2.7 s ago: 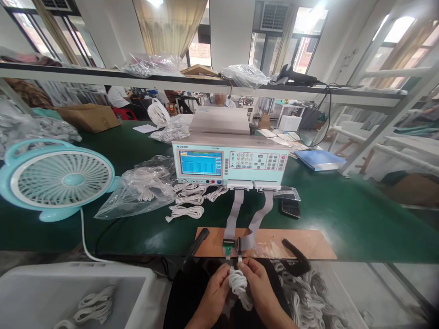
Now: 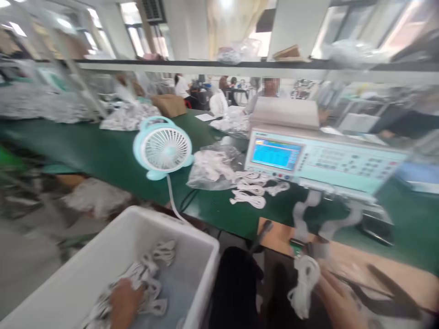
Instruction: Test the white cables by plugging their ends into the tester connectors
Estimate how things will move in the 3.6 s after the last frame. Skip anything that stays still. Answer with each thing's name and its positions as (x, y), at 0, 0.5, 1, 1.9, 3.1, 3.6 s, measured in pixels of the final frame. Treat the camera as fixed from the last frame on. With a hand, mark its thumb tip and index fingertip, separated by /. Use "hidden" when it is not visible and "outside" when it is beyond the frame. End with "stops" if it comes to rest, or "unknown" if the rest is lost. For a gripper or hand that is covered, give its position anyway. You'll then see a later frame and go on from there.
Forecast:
coiled white cable: hidden (311, 289) (325, 314) hidden hidden hidden
coiled white cable: hidden hidden outside outside (333, 318) (330, 304)

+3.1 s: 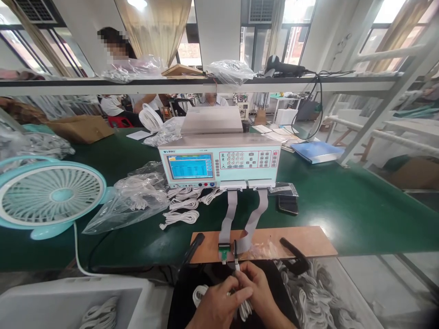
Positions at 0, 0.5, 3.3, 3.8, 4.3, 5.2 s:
coiled white cable: (244, 308) (240, 296) hidden hidden hidden hidden
coiled white cable: (200, 295) hidden outside (247, 323) (238, 304) (235, 293)
left hand: (236, 301)/(252, 290) (230, 281)/(230, 293) (274, 290)/(274, 311) (247, 307)/(246, 318) unknown
right hand: (237, 270)/(239, 277) (235, 268)/(237, 277) (287, 315)/(277, 322) (259, 326)/(254, 325) (238, 283)/(237, 292) (233, 266)/(232, 275)

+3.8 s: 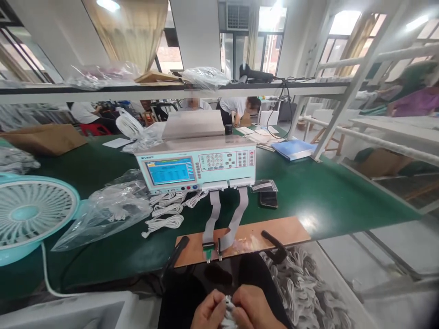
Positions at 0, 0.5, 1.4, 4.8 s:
coiled white cable: (228, 313) (220, 298) (218, 288) hidden
right hand: (238, 312)/(236, 314) (220, 278)/(221, 288) (215, 263)/(216, 272) (288, 294)/(287, 293)

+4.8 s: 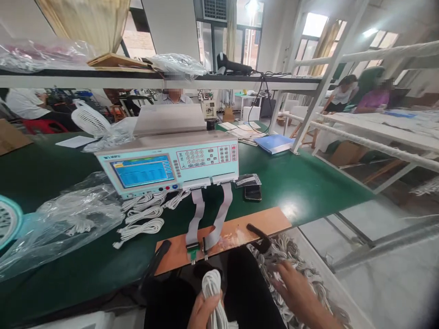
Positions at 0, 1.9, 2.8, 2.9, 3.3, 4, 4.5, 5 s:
coiled white cable: hidden (210, 328) (205, 287) (204, 287) (201, 287) (200, 282) (199, 283) (200, 278)
right hand: (272, 280)/(271, 279) outside (204, 265)/(207, 273) (203, 264)/(207, 273) (200, 265)/(205, 273) (200, 261)/(200, 269) (197, 263)/(196, 268) (199, 264)/(199, 270)

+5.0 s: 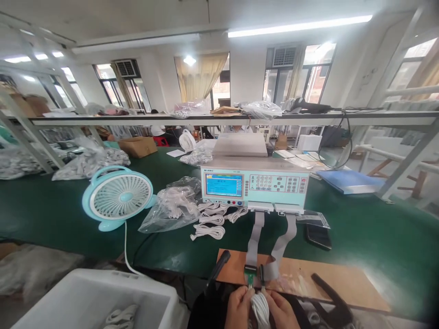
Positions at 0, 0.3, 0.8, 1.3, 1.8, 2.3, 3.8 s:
coiled white cable: (260, 309) (261, 309) outside outside outside outside (265, 316)
left hand: (255, 286)/(254, 303) (255, 286)/(255, 301) (263, 303)/(268, 314) (259, 304)/(262, 325) outside outside (257, 299)/(259, 317)
right hand: (263, 292)/(259, 299) (262, 294)/(260, 302) (277, 310)/(282, 327) outside outside outside (263, 292)/(264, 302)

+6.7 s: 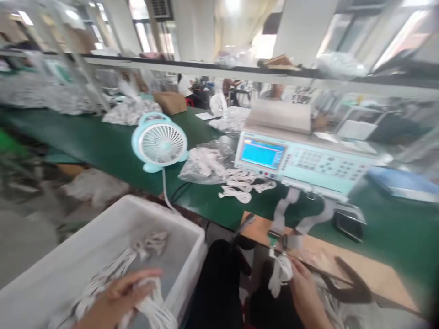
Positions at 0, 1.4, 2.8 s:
coiled white cable: (152, 306) (332, 315) (287, 287)
left hand: (177, 277)/(178, 274) (315, 326)/(308, 313) (284, 268)/(278, 267)
right hand: (285, 259)/(281, 258) (332, 307)/(320, 312) (291, 260)/(289, 273)

